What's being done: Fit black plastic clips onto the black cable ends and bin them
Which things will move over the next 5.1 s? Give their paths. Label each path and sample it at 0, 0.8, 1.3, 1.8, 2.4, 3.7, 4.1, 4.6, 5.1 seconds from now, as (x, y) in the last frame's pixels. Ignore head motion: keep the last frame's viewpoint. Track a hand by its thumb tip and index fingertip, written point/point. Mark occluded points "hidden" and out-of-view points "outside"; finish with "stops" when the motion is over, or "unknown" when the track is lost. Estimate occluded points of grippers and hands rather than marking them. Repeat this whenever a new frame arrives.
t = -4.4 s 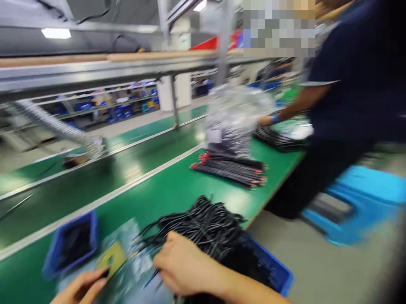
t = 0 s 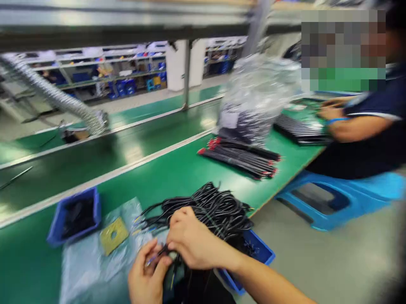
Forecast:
black plastic clip: (166, 250) (168, 258) (175, 275) hidden hidden hidden hidden hidden hidden
black plastic clip: hidden hidden hidden hidden (81, 239) (117, 240) (109, 238) (147, 249) (147, 246)
black cable: (170, 252) (174, 259) (181, 274) hidden hidden hidden hidden hidden hidden
right hand: (171, 247)/(172, 251) (172, 251)/(173, 261) (165, 237)/(160, 237) (165, 242)/(167, 248) (165, 242)/(167, 247) (164, 243)/(168, 248) (163, 242)/(166, 248) (165, 238)/(164, 244) (165, 240)/(164, 248)

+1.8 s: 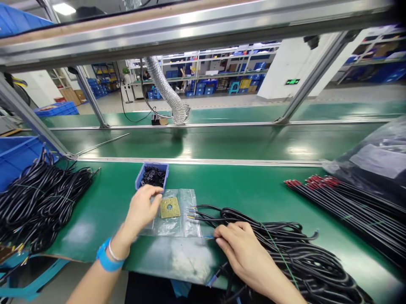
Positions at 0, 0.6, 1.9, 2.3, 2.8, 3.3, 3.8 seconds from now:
black plastic clip: hidden (154, 189) (175, 206) (170, 200) (204, 230) stops
left hand: (161, 197)/(165, 194) (159, 192)/(161, 192) (176, 207)/(177, 205) (178, 209)/(179, 214) (206, 226)/(202, 232) (204, 227)/(201, 224) (204, 229)/(200, 226)

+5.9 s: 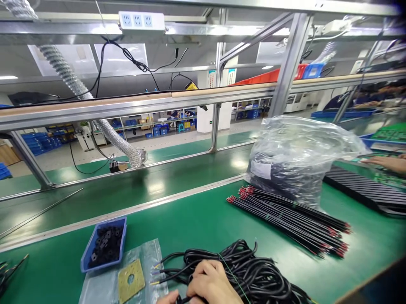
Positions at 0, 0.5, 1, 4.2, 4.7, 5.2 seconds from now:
black cable: (187, 300) outside outside hidden hidden hidden
right hand: outside/(188, 301) (196, 303)/outside (201, 301)/outside unknown

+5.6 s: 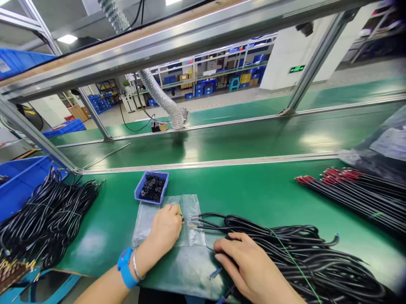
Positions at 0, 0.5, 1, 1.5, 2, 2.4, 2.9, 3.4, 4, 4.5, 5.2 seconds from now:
black plastic clip: (181, 217) (201, 236) (205, 242) (209, 251) (214, 256) (221, 256) (218, 257) (219, 258) (223, 278) hidden hidden
black cable: (216, 251) (214, 245) (216, 249) (219, 252) (220, 257) (224, 258) (225, 261) (225, 262) (229, 283) hidden hidden
left hand: (180, 218)/(182, 227) (198, 233)/(195, 242) (210, 250)/(202, 249) (217, 261)/(209, 250) (219, 263)/(217, 257) (228, 265)/(224, 257) (211, 262)/(207, 239) (213, 261)/(210, 244) (219, 280)/(226, 276) (165, 208)/(168, 204) (172, 208)/(176, 205)
right hand: (220, 252)/(215, 255) (218, 248)/(211, 248) (218, 248)/(214, 253) (226, 250)/(227, 261) (228, 256)/(229, 266) (229, 253)/(231, 268) (226, 255)/(225, 262) (225, 256)/(226, 266) (213, 238)/(207, 222) (217, 244)/(211, 248) (217, 242)/(214, 249)

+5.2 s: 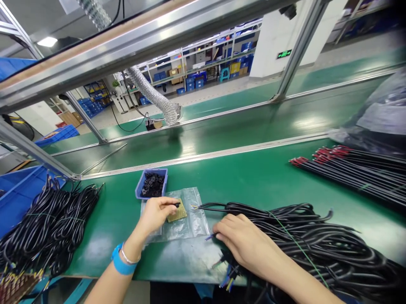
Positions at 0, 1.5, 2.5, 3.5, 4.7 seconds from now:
black plastic clip: (177, 204) (207, 229) (209, 234) (218, 232) (215, 235)
black cable: (215, 236) (224, 229) (218, 232) (222, 234) (220, 239)
left hand: (173, 204)/(177, 201) (213, 236)/(202, 227) (219, 237)/(214, 228) (224, 235)/(222, 226) (170, 201)/(174, 199)
right hand: (220, 231)/(218, 238) (225, 229)/(222, 232) (226, 228)/(224, 238) (227, 229)/(226, 239) (221, 225)/(207, 217)

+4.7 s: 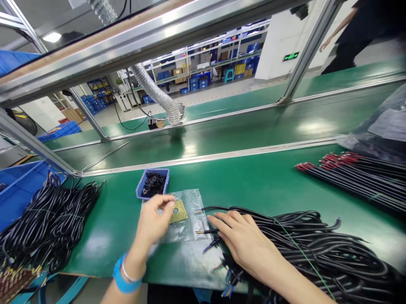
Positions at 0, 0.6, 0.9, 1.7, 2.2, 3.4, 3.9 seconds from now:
black plastic clip: hidden (160, 182) (180, 209) (201, 224) (202, 225) (219, 235) (218, 233)
black cable: (213, 231) (214, 227) (214, 230) (220, 231) (219, 231) (224, 238) (224, 235)
left hand: (171, 202)/(175, 200) (162, 181)/(163, 179) (179, 209)/(187, 208) (198, 221)/(191, 219) (202, 228)/(196, 222) (227, 243)/(219, 236) (215, 237)/(205, 222)
right hand: (223, 229)/(208, 220) (221, 226)/(214, 230) (223, 231)/(213, 229) (227, 231)/(223, 234) (226, 230)/(224, 235) (226, 232)/(225, 241) (226, 232)/(225, 240)

